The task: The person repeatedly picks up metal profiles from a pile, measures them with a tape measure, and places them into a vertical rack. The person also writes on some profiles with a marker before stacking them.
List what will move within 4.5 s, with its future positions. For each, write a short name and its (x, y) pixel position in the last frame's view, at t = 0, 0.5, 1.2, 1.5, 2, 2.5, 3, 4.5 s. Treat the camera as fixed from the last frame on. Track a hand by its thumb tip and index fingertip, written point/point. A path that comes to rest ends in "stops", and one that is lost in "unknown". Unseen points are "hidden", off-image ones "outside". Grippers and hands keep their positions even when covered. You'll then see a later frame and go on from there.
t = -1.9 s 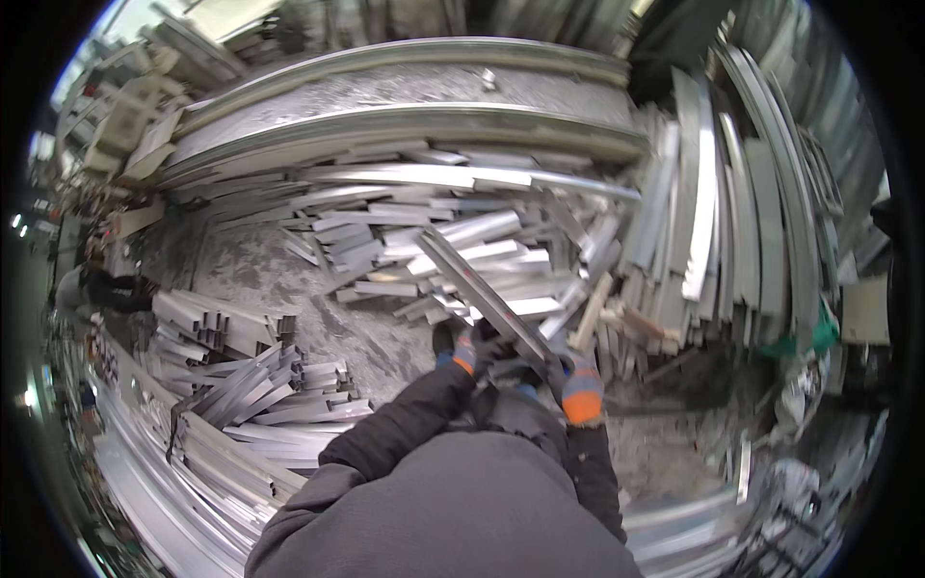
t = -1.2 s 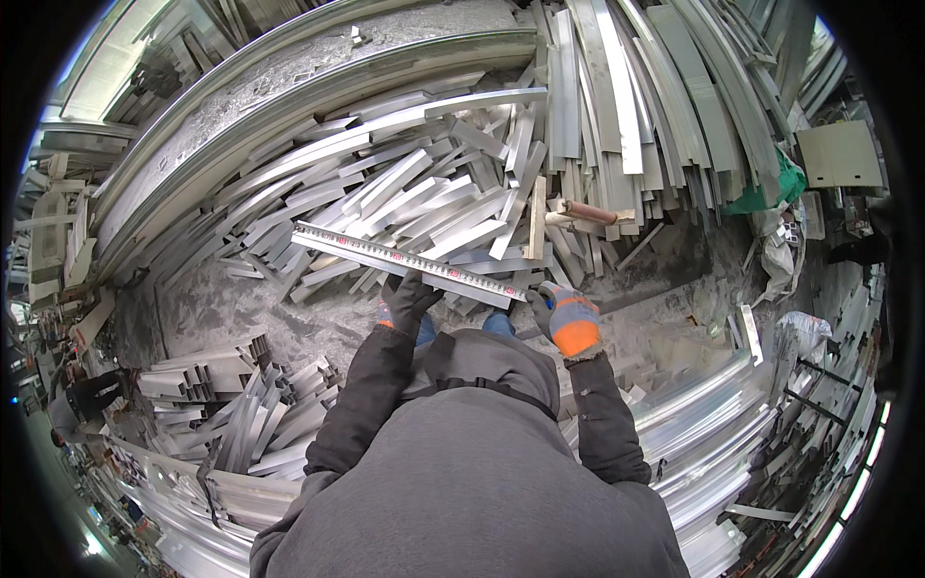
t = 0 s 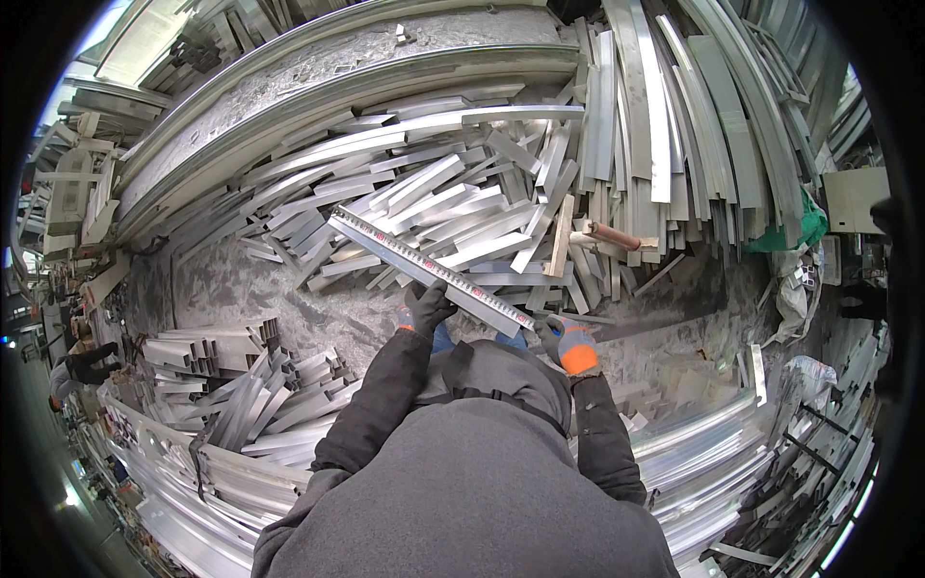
tape measure: (445, 275) (508, 241) (541, 338) (525, 338) (529, 329) (487, 318) (403, 202) (528, 252)
short aluminium profile: (425, 276) (420, 280) (428, 285) (434, 294) (440, 313) (398, 313) (372, 320) (348, 256)
short aluminium profile: (426, 182) (426, 182) (426, 182) (426, 182) (426, 182) (426, 182) (428, 186) (405, 238)
left hand: (440, 276)/(437, 274) (422, 278)/(426, 280) (429, 280)/(439, 280) (432, 293)/(442, 294) (373, 302)/(385, 299) (367, 303)/(382, 301) (361, 317)/(368, 318) (363, 250)/(378, 236)
right hand: (543, 326)/(551, 320) (542, 319)/(542, 337) (533, 326)/(533, 335) (498, 340)/(506, 317) (505, 341)/(508, 321) (468, 326)/(476, 328) (399, 215)/(400, 200) (509, 260)/(518, 247)

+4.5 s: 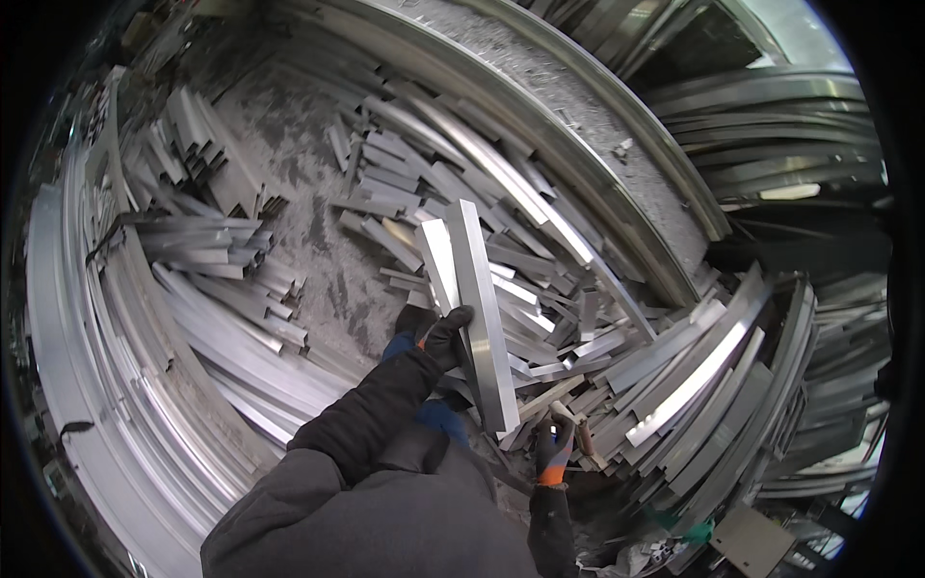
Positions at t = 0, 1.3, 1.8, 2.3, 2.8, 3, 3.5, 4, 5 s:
tape measure: (555, 429) (529, 388) (542, 368) (509, 352) (500, 365) (498, 363) (495, 363) (491, 357) (490, 355)
short aluminium profile: (445, 296) (476, 332) (466, 343) (469, 345) (464, 363) (463, 362) (460, 364) stops
short aluminium profile: (483, 315) (498, 310) (494, 324) (488, 333) (477, 337) (476, 335) (472, 335) stops
left hand: (465, 312)/(481, 308) (487, 319)/(500, 318) (478, 349)/(487, 342) (481, 343)/(491, 342) (478, 341)/(488, 334) (476, 340)/(485, 332) (473, 340)/(480, 331) stops
right hand: (540, 422)/(551, 417) (536, 464)/(542, 456) (526, 467)/(517, 472) (528, 453)/(529, 453) (529, 455)/(535, 452) (528, 461)/(535, 451) (525, 450)/(533, 449) (526, 457)/(530, 444) (521, 446)/(529, 444)

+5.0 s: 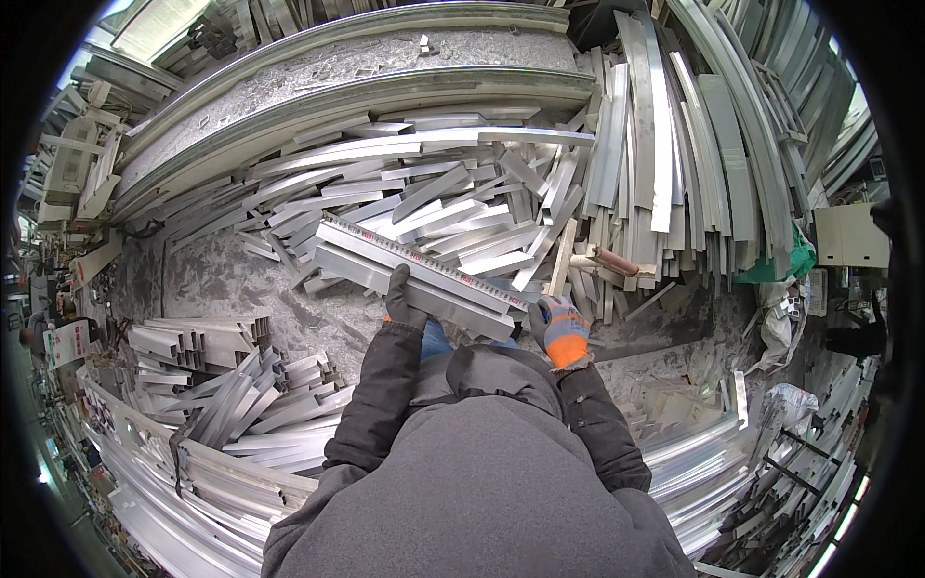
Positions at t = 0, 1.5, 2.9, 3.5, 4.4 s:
tape measure: (439, 266) (440, 267) (387, 325) (379, 354) (416, 282)
short aluminium profile: (415, 293) (416, 294) (415, 321) (393, 323) (384, 329)
short aluminium profile: (415, 267) (417, 269) (418, 299) (396, 304) (387, 313)
left hand: (403, 269)/(409, 258) (405, 269)/(409, 259) (406, 302)/(411, 301) (388, 306)/(394, 305) (375, 310)/(376, 311)
right hand: (535, 310)/(544, 303) (538, 306)/(543, 298) (492, 327)/(497, 326) (470, 335)/(474, 336) (500, 321)/(506, 330)

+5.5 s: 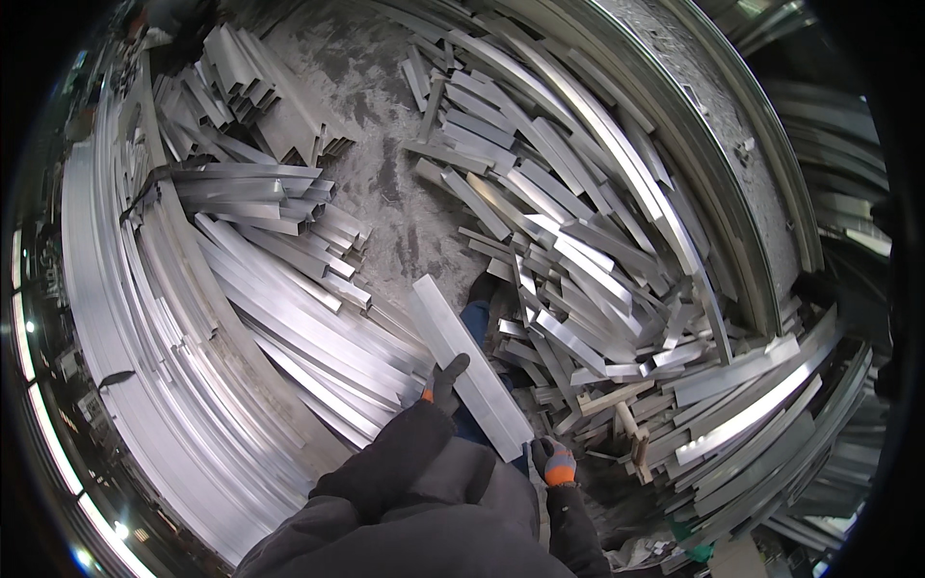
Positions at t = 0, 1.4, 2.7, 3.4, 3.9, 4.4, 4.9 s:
tape measure: (542, 448) (516, 216) (653, 123) (662, 305) (706, 441) (670, 443) (647, 418)
short aluminium profile: (460, 376) (460, 332) (476, 319) (569, 299) (618, 420) (613, 452) (600, 451)
short aluminium profile: (476, 361) (477, 321) (491, 313) (578, 290) (644, 377) (650, 418) (648, 406)
short aluminium profile: hidden hidden (607, 122) (593, 273) (633, 385) (630, 421) (632, 405)
left hand: (465, 358)/(465, 351) (466, 321)/(463, 317) (487, 312)/(481, 308) (578, 275)/(579, 277) (607, 367)/(635, 370) (629, 421)/(644, 408) (626, 418)/(634, 398)
right hand: (537, 443)/(539, 443) (546, 243)/(552, 248) (637, 153)/(631, 159) (620, 358)/(608, 360) (636, 492)/(625, 487) (620, 522)/(628, 516) (622, 504)/(628, 497)

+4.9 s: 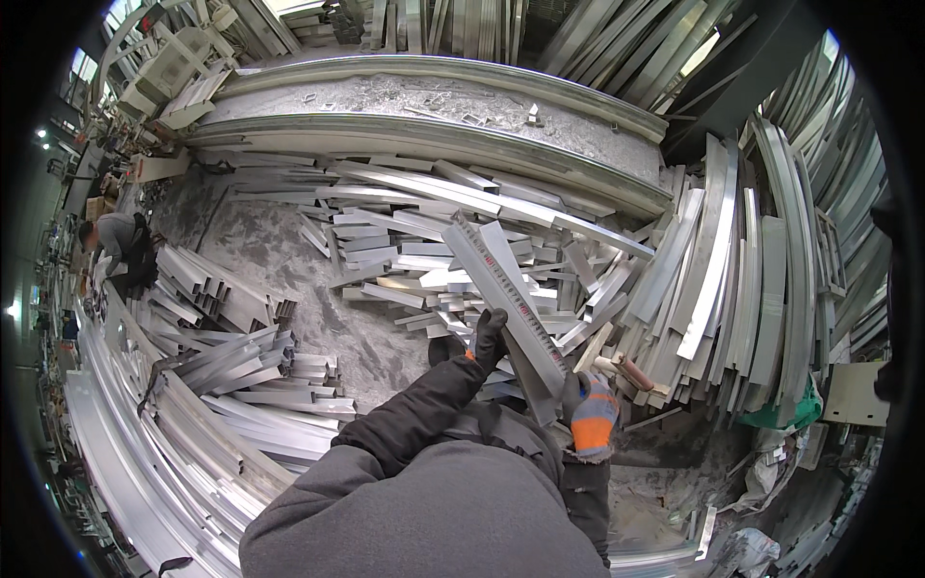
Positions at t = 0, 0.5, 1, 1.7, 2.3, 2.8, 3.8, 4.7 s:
tape measure: (517, 301) (513, 331) (518, 332) (518, 329) (518, 328) (511, 330) (545, 376) (561, 382)
short aluminium profile: (517, 354) (496, 344) (500, 347) (499, 344) (499, 344) (494, 349) (497, 368) (484, 337)
short aluminium profile: (517, 296) (497, 301) (500, 302) (500, 300) (500, 300) (493, 303) (500, 322) (504, 331)
short aluminium profile: (504, 303) (485, 316) (486, 317) (486, 316) (485, 315) (479, 318) (484, 320) (535, 308)
left hand: (500, 310)/(509, 302) (464, 299)/(484, 290) (466, 301)/(484, 292) (467, 300)/(482, 290) (467, 300)/(483, 291) (459, 304)/(477, 294) (475, 324)/(493, 319) (488, 326)/(488, 318)
right hand: (576, 381)/(582, 375) (588, 401)/(600, 393) (591, 402)/(604, 397) (593, 399)/(603, 394) (595, 395)/(604, 395) (589, 397)/(599, 393) (516, 383)/(544, 358) (541, 386)/(562, 369)

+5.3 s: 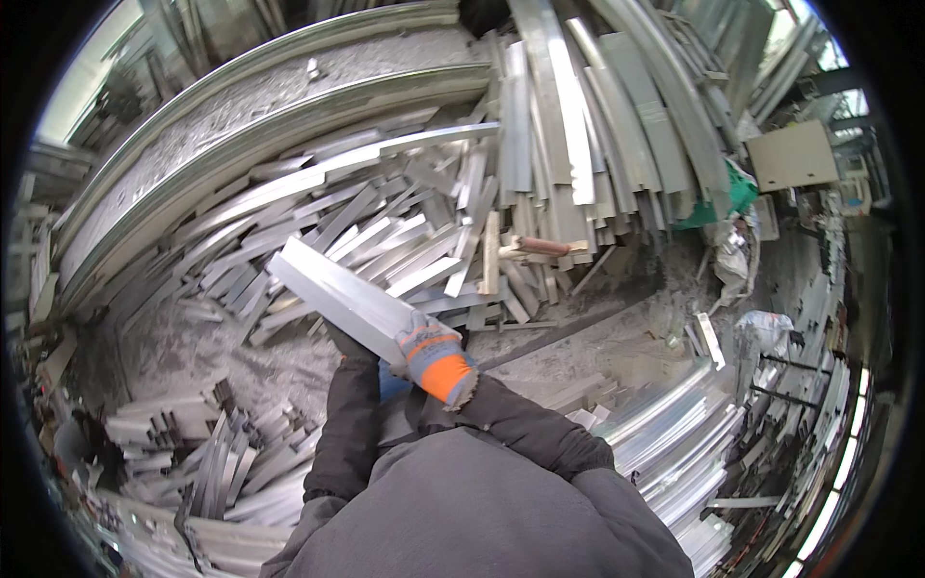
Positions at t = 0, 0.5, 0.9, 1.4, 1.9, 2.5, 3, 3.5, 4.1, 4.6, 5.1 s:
short aluminium profile: (344, 309) (341, 368) (358, 397) (352, 403) (350, 404) (347, 401) (345, 397) (334, 369) (341, 316) (348, 327) (352, 344)
short aluminium profile: (358, 301) (353, 350) (370, 383) (360, 390) (356, 392) (352, 388) (349, 385) (337, 356) (342, 310) (350, 318) (354, 336)
short aluminium profile: (361, 292) (354, 328) (377, 372) (368, 379) (363, 380) (357, 375) (353, 372) (339, 343) hidden hidden hidden
short aluminium profile: hidden hidden hidden hidden hidden (328, 202) (329, 200) (322, 222) (329, 297) (352, 311) (355, 329)
left hand: (323, 309)/(341, 290) (323, 356)/(334, 341) (341, 395)/(351, 380) (343, 401)/(353, 389) (342, 401)/(351, 387) (339, 399)/(347, 384) (338, 393)/(346, 378) (320, 372)/(329, 355) (326, 309)/(330, 302) (349, 320)/(346, 312) (355, 335)/(351, 328)
right hand: (404, 358)/(407, 340) (397, 364)/(395, 351) (440, 319)/(442, 329) (386, 296)/(391, 304) (364, 248)/(367, 229) (340, 227)/(340, 208) (347, 194)/(343, 185) (325, 221)/(323, 210) (328, 287)/(321, 279) (344, 301)/(342, 296) (349, 322)/(349, 315)

